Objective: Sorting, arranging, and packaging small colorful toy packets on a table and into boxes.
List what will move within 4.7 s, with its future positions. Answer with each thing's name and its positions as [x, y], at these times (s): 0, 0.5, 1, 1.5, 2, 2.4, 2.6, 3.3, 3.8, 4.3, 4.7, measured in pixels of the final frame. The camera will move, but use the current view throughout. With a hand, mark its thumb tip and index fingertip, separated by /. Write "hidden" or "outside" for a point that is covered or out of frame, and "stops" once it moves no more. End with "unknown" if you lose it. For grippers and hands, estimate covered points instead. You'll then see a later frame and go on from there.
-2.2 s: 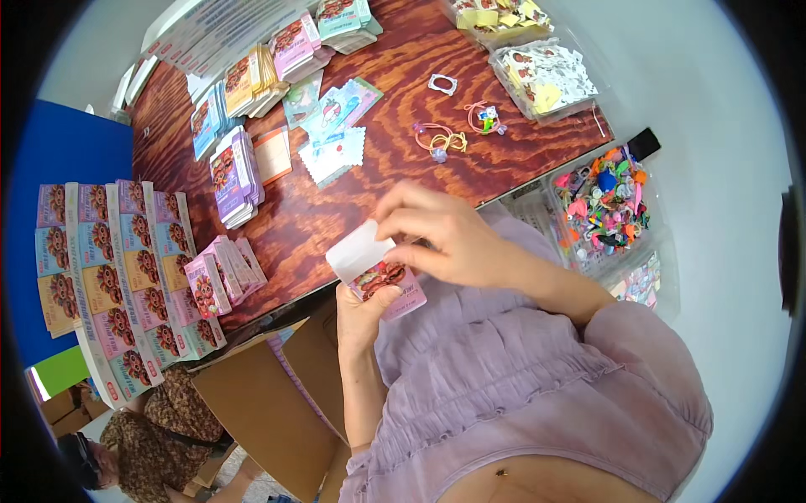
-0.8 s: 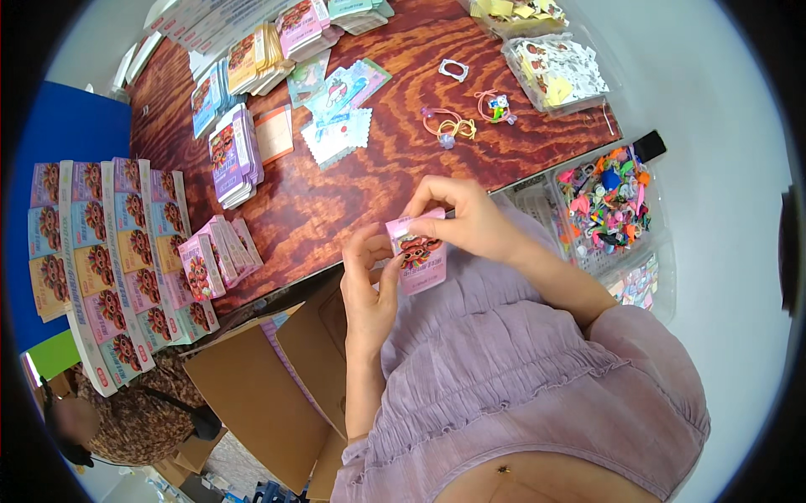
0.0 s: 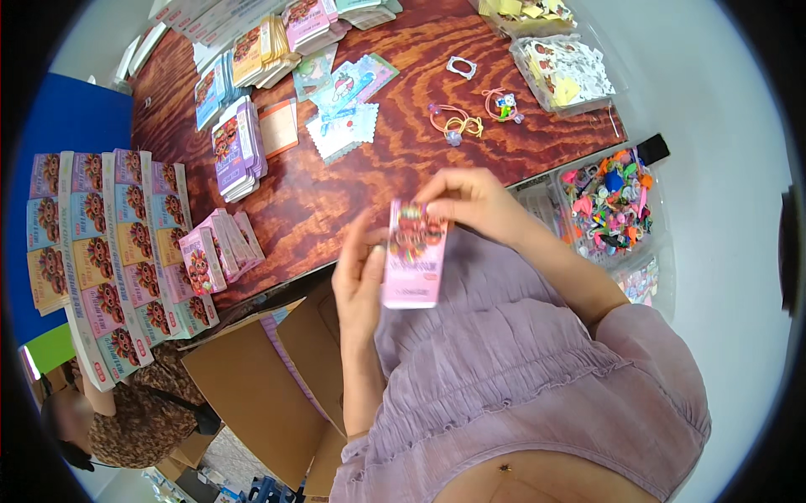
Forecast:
pink cartoon toy box: [414, 254] [333, 234] [342, 223] [359, 223] [378, 223] [361, 218] [365, 214] [368, 216] [387, 216] [428, 204] [422, 206]
blue cartoon card: hidden hidden [361, 117] [396, 180] [402, 209] [366, 205] [369, 207] [373, 207] [393, 208] [440, 193] [432, 193]
pink beaded hair tie: [500, 106] [500, 106] [500, 106] [500, 106] [500, 106] [500, 106] [500, 106] [516, 89] hidden hidden hidden
small green and yellow toy: [505, 112] [505, 112] [505, 112] [505, 112] [505, 112] [505, 112] [505, 112] [505, 112] [508, 153] [478, 174] [443, 188]
small purple and white trinket: [508, 101] [508, 101] [508, 101] [508, 101] [508, 101] [508, 101] [507, 101] [491, 79] stops
left hand: [380, 249]/[364, 211] [375, 247]/[317, 213] [369, 239]/[315, 207] [375, 236]/[329, 198] [388, 241]/[352, 196] [381, 240]/[339, 210] [387, 237]/[342, 203] [391, 239]/[346, 202] [406, 240]/[363, 200] [438, 227]/[408, 187] [438, 225]/[402, 183]
right hand: [429, 209]/[423, 209] [360, 82]/[344, 74] [384, 104]/[363, 90] [412, 170]/[392, 156] [387, 189]/[373, 159] [424, 159]/[416, 138] [510, 114]/[506, 87] [535, 77]/[519, 67] [506, 161]/[501, 147] [469, 186]/[462, 167] [454, 189]/[432, 160]

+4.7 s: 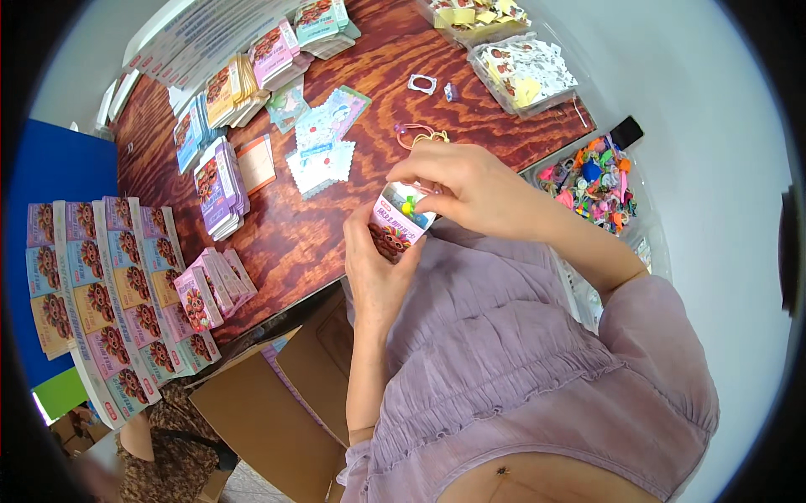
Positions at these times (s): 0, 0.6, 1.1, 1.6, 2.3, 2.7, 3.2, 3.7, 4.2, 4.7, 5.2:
blue cartoon card: [407, 210] [396, 211] [388, 213] [406, 210] [400, 208] [400, 209] [399, 207] [398, 206] [402, 205] [406, 203] [416, 210]
white cartoon sticker: hidden hidden hidden hidden hidden hidden hidden hidden [550, 75] [557, 77] [455, 199]
left hand: [416, 240]/[376, 205] [410, 236]/[360, 203] [407, 241]/[359, 207] [425, 243]/[383, 204] [418, 242]/[380, 204] [418, 243]/[380, 205] [415, 241]/[378, 204] [415, 241]/[379, 202] [418, 240]/[381, 201] [420, 236]/[379, 197] [425, 243]/[385, 202]
right hand: [423, 204]/[398, 179] [398, 219]/[358, 202] [433, 196]/[427, 182] [500, 59]/[508, 56] [539, 50]/[533, 48] [524, 55]/[522, 57] [548, 61]/[537, 53] [540, 61]/[536, 60] [545, 63]/[543, 64] [545, 58]/[540, 62] [444, 186]/[437, 187]

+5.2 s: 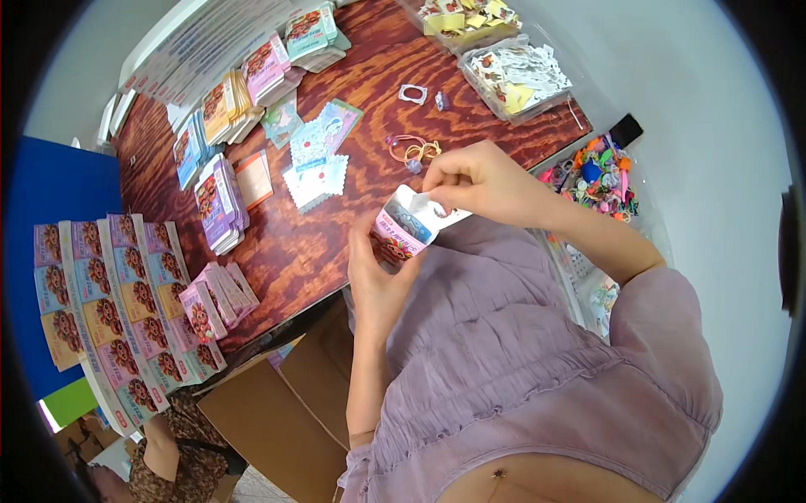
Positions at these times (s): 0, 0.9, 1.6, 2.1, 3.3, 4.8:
pink cartoon toy box: [402, 230] [373, 231] [400, 245] [411, 255] [408, 265] [414, 266]
white cartoon sticker: [446, 211] [377, 222] hidden hidden hidden hidden
left hand: [420, 254]/[379, 215] [401, 245]/[342, 223] [399, 256]/[349, 221] [407, 266]/[366, 230] [403, 274]/[360, 230] [408, 275]/[389, 236]
right hand: [434, 199]/[428, 200] [375, 215]/[375, 205] [409, 218]/[394, 211] [417, 231]/[407, 227] [419, 240]/[413, 236] [426, 250]/[409, 234]

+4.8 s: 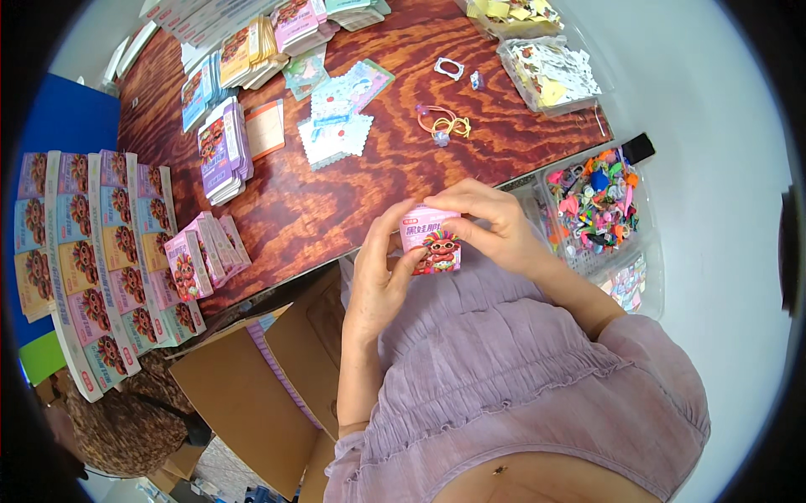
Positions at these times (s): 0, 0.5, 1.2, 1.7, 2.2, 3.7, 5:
pink cartoon toy box: [431, 240] [427, 246] [179, 278] [193, 272] [271, 253] [45, 377] [37, 330]
bunch of pink toy boxes: [208, 255] [208, 255] [208, 255] [216, 254] [235, 242] hidden hidden
left hand: [421, 250]/[408, 205] [419, 254]/[407, 213] [185, 256]/[163, 248] [186, 256]/[206, 244] [309, 247]/[218, 253] [62, 325]/[40, 364] [65, 285]/[39, 336]
right hand: [447, 224]/[432, 205] [440, 223]/[426, 214] [180, 243]/[173, 229] [222, 220]/[222, 222] [234, 184]/[219, 200] unknown

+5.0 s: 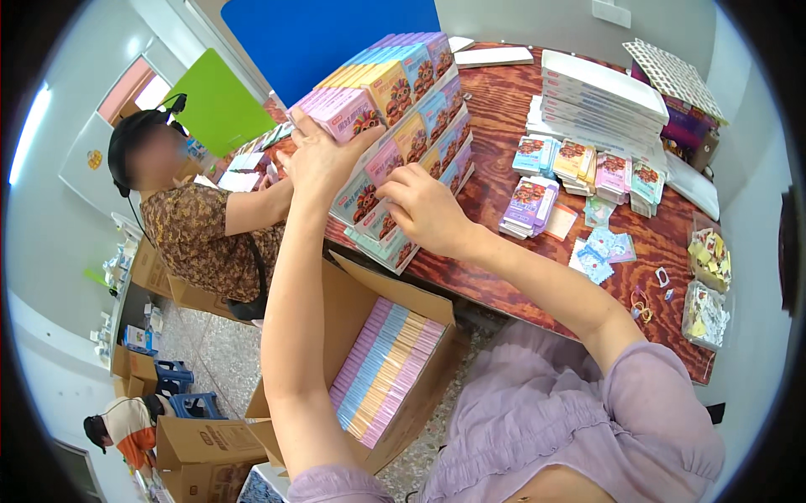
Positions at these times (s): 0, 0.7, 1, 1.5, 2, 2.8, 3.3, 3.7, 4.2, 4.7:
pink cartoon toy box: [355, 118] [365, 124] [367, 126] [370, 129] stops
bunch of pink toy boxes: [332, 109] [335, 113] [346, 112] [365, 111] stops
bunch of flat mint cartons: [647, 182] [647, 182] [647, 182] [647, 182] [647, 182] [636, 172] [634, 160] [626, 156] [627, 152] [633, 141]
left hand: [381, 136]/[289, 111] [353, 148]/[311, 116] [291, 139]/[280, 125] [306, 163]/[301, 145] [287, 167]/[264, 148] [641, 197]/[626, 146] [640, 183]/[617, 145] [637, 175]/[612, 145] [638, 175]/[614, 146] [640, 165]/[621, 138]
right hand: [392, 201]/[384, 190] [346, 99]/[347, 75] [310, 141]/[298, 114] [304, 166]/[300, 131] [505, 315]/[502, 300] [557, 339]/[560, 323] stops

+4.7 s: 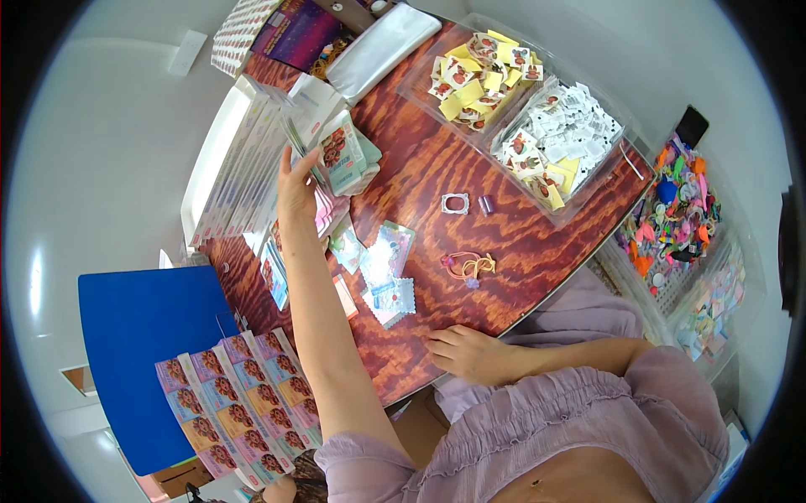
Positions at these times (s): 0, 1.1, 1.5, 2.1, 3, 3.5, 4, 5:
bunch of flat mint cartons: [297, 131] [386, 353] [377, 366] stops
mint cartoon toy box: hidden [385, 357] [443, 380] [435, 381] [412, 388] [411, 398] [426, 388] [457, 374]
clear packet with green item: [346, 245] [346, 245] [346, 245] [346, 245] [368, 242] [374, 257] [382, 275] [382, 275]
left hand: [314, 152]/[291, 145] [424, 369]/[358, 358] [419, 400]/[442, 348] [455, 387]/[445, 357] [417, 394]/[415, 358] [408, 405]/[414, 364] [443, 381]/[431, 358] [449, 381]/[418, 358]
right hand: [450, 369]/[436, 356] [436, 353]/[425, 339] [446, 362]/[434, 352] [395, 329]/[406, 321] [376, 267]/[366, 249] [382, 313]/[367, 299] [416, 383]/[412, 376] [448, 357]/[445, 349]

